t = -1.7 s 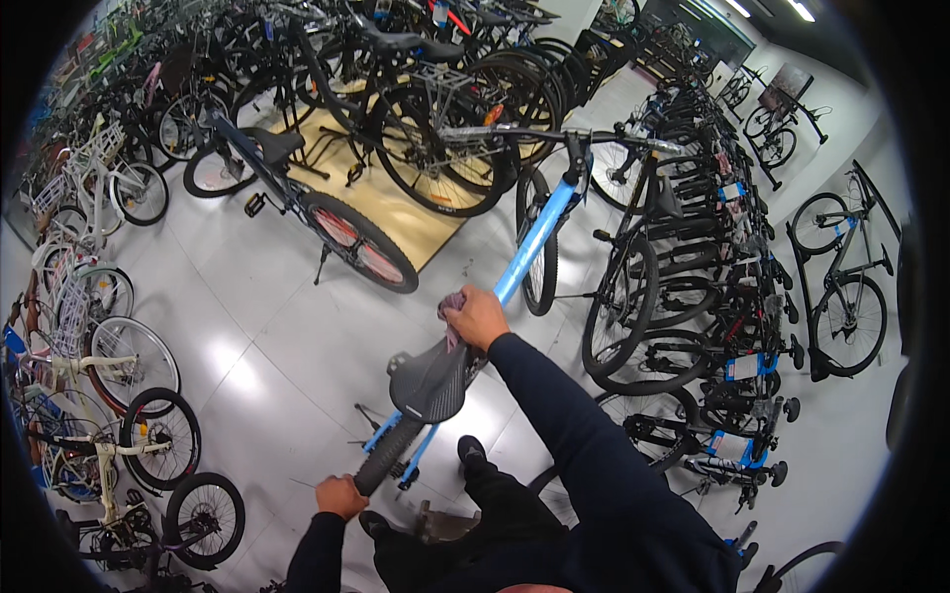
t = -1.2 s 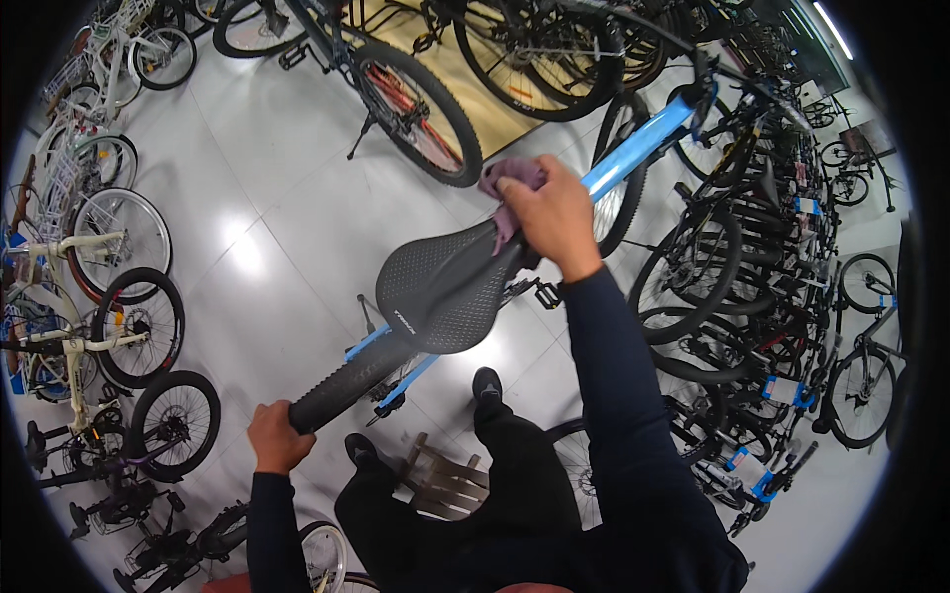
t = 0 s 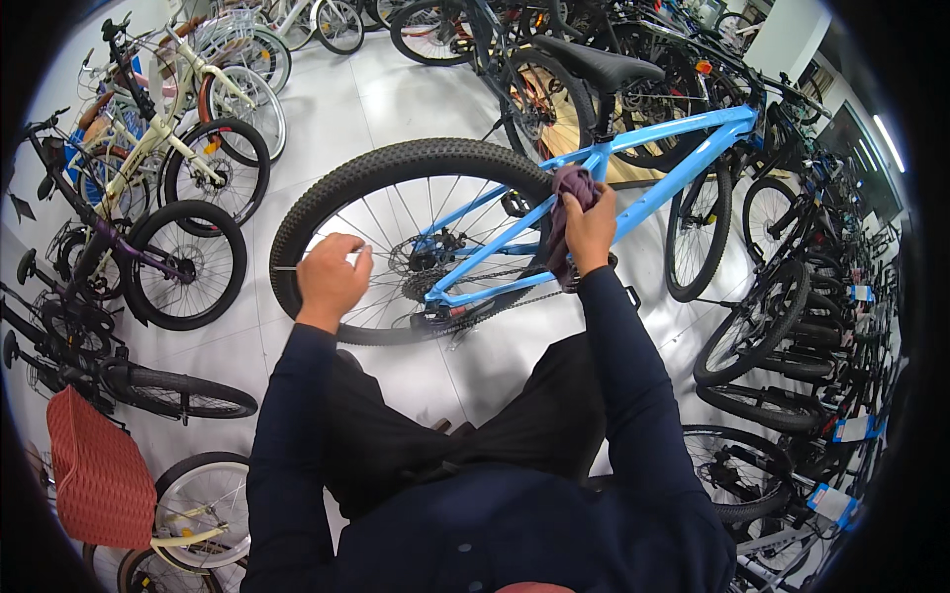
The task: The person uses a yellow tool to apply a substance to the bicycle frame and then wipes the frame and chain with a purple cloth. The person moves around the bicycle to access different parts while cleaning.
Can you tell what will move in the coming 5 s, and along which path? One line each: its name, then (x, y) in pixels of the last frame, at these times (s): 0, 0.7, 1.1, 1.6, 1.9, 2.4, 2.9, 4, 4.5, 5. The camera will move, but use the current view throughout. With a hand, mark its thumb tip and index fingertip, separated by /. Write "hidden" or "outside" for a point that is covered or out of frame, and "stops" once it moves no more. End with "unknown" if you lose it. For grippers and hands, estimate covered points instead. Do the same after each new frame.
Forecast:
purple cloth: (568, 208) (523, 213) (440, 343) (455, 309) (546, 282) (590, 254) (597, 254) (594, 282) (560, 304) (577, 284)
left hand: (365, 249)/(360, 248) (377, 307)/(376, 307) (390, 309)/(389, 307) (406, 314)/(399, 307) (410, 315)/(400, 308) (411, 319)/(404, 306) (414, 318)/(404, 309) (415, 316)/(403, 308) (414, 316)/(405, 304) (407, 259)/(403, 243)
right hand: (568, 199)/(586, 190) (528, 219)/(530, 209) (450, 321)/(450, 313) (467, 305)/(469, 293) (552, 277)/(561, 279) (597, 247)/(606, 246) (593, 258)/(604, 257) (612, 270)/(619, 273) (586, 297)/(587, 291) (583, 276)/(581, 274)

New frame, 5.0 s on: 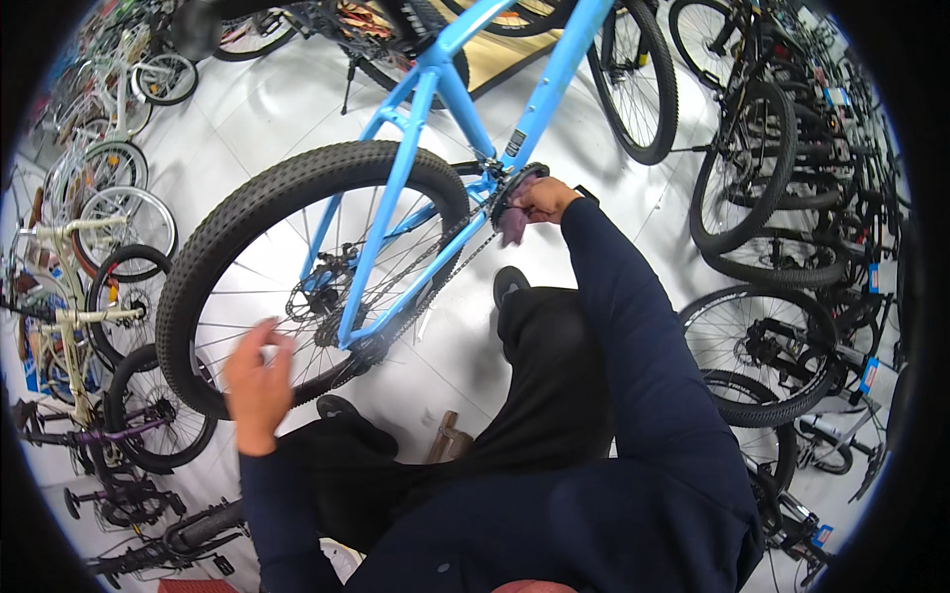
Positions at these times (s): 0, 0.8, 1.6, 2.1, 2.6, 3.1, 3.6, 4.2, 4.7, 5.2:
purple cloth: (514, 212) (499, 227) (500, 236) (494, 236) (497, 231) (531, 191) (518, 200) (511, 230) (508, 231) (521, 214)
left hand: (283, 344)/(272, 326) (162, 225)/(161, 256) stops
right hand: (516, 200)/(513, 197) (514, 203)/(516, 198) (505, 228)/(509, 228) (496, 218)/(497, 218) (505, 233)/(500, 233) (529, 185)/(531, 187) (512, 208)/(513, 209) (520, 227)/(523, 226) (516, 221)/(524, 220) (528, 207)/(527, 204)

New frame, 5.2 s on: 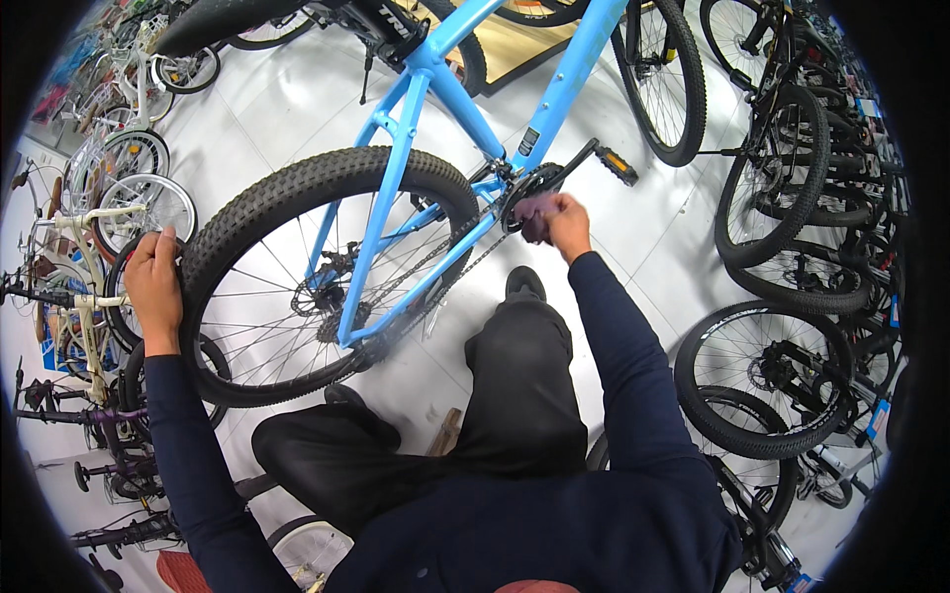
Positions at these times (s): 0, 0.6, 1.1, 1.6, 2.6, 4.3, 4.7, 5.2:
purple cloth: (536, 215) (529, 203) (515, 228) (527, 230) (460, 248) (425, 398) (404, 345) (385, 351)
yellow-handled tool with metal shaft: hidden hidden hidden hidden (161, 364) hidden (357, 406) (351, 407)
left hand: (165, 231)/(170, 253) (165, 230)/(166, 255) (165, 230)/(167, 255) (165, 231)/(170, 255) (217, 318)/(215, 337) (416, 386)/(417, 385) (411, 400)/(404, 395) (392, 391)/(386, 390)
right hand: (543, 207)/(542, 204) (530, 202)/(525, 199) (520, 218)/(517, 216) (547, 221)/(550, 215) (486, 213)/(480, 210) (427, 403)/(418, 360) (401, 332)/(414, 341) (381, 363)/(384, 360)

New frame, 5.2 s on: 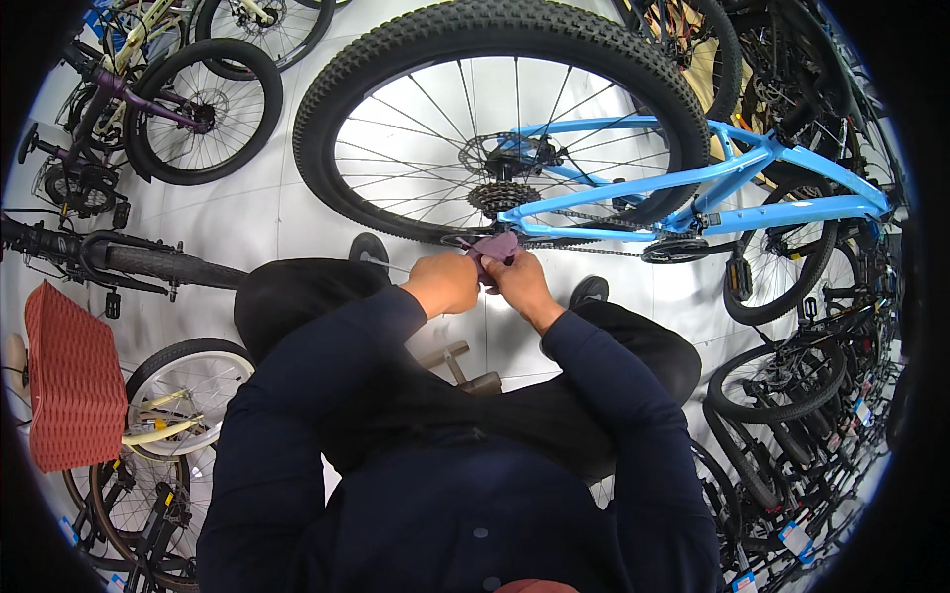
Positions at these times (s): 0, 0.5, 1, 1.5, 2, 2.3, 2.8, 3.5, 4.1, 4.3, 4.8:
purple cloth: (494, 252) (505, 260) (501, 256) (473, 228) (495, 313) (472, 250) (457, 321) (482, 271) (490, 272) (508, 269) (490, 279)
yellow-handled tool with metal shaft: (408, 273) (423, 269) (437, 265) (451, 261) (457, 274) (461, 278) (460, 292) (467, 278) (472, 281) (480, 287) (473, 283)
left hand: (470, 290)/(456, 284) (475, 289)/(467, 290) (439, 229)/(442, 230) (440, 228)/(443, 236) (442, 256)/(446, 261) (463, 260)/(469, 259) (455, 283)/(455, 282) (474, 253)/(475, 252) (481, 261)/(478, 261) (489, 270)/(482, 273) (480, 268)/(483, 262)
right hand: (485, 259)/(483, 259) (519, 257)/(512, 250) (504, 248)/(501, 247) (467, 255)/(464, 242) (498, 283)/(498, 278) (476, 267)/(479, 260) (467, 297)/(466, 299) (502, 255)/(496, 248) (500, 266)/(499, 252) (528, 261)/(524, 249) (500, 277)/(493, 267)

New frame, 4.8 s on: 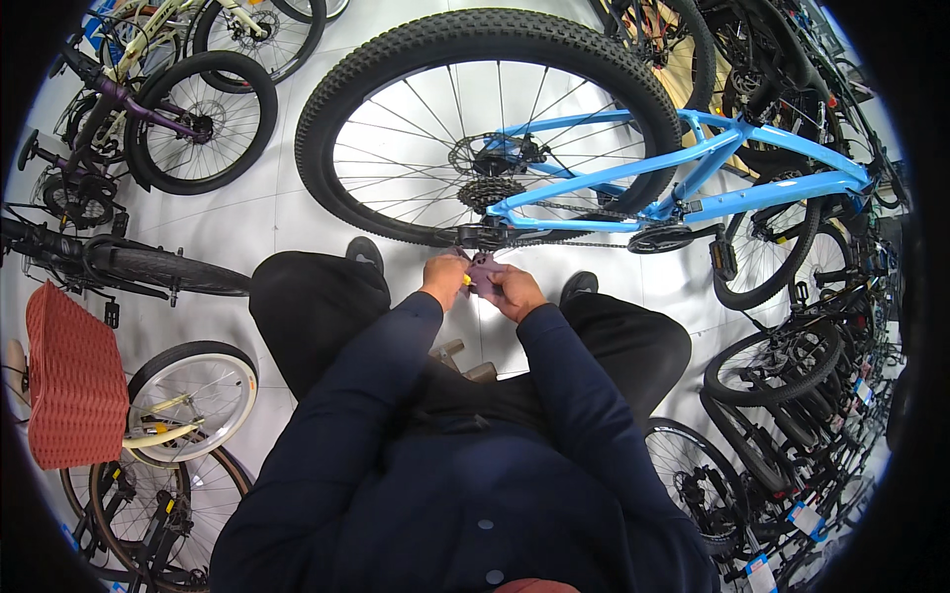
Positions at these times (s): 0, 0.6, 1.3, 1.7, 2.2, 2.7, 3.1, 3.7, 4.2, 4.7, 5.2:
purple cloth: (482, 276) (475, 264) (485, 268) (462, 265) (459, 256) (516, 284) (516, 309) (516, 342) (507, 254) (524, 267) (514, 261)
yellow-handled tool with metal shaft: (466, 280) (467, 279) (471, 280) (462, 281) (461, 272) (495, 290) (483, 269) (396, 230) (409, 242) (429, 266) (431, 265)
left hand: (472, 266)/(475, 260) (469, 263)/(466, 255) (475, 258)/(476, 253) (458, 257)/(454, 250) (455, 249)/(454, 246) (500, 266)/(507, 265) (503, 244)/(506, 249) (464, 254)/(450, 255) (458, 271)/(458, 269) (501, 277)/(489, 271) (494, 242)/(481, 240)
right hand: (491, 274)/(484, 265) (521, 274)/(523, 263) (546, 291)/(552, 269) (544, 293)/(549, 270) (548, 293)/(553, 269) (541, 278)/(545, 264) (508, 292)/(514, 280) (492, 318)/(498, 315) (513, 256)/(514, 245) (545, 233)/(535, 232) (513, 245)/(509, 257)

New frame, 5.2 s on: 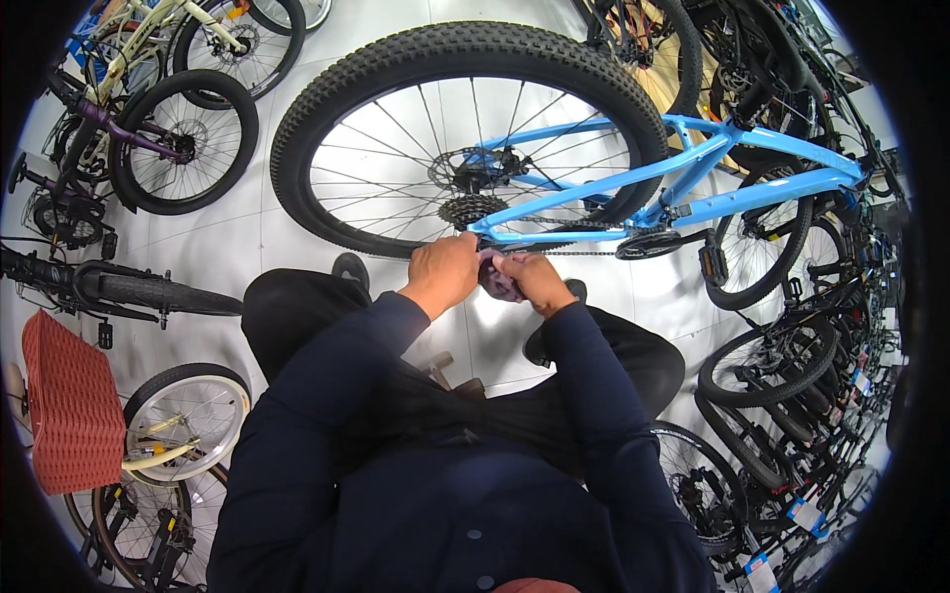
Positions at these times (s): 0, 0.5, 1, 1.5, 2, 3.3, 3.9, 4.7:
purple cloth: (499, 276) (483, 261) (472, 261) (497, 270) (470, 271) (529, 249) (496, 242) (613, 188)
left hand: (477, 258)/(464, 256) (468, 300)/(478, 274) (470, 298)/(474, 279) (466, 316)/(469, 300) (462, 340)/(466, 332) (454, 333)/(456, 330) (455, 331)/(460, 327) (462, 323)/(462, 321)
right hand: (497, 260)/(494, 272) (488, 249)/(486, 255) (482, 248)/(476, 247) (532, 257)/(522, 257) (480, 261)/(481, 246) (559, 247)/(555, 238) (521, 228)/(525, 209) (655, 184)/(650, 161)

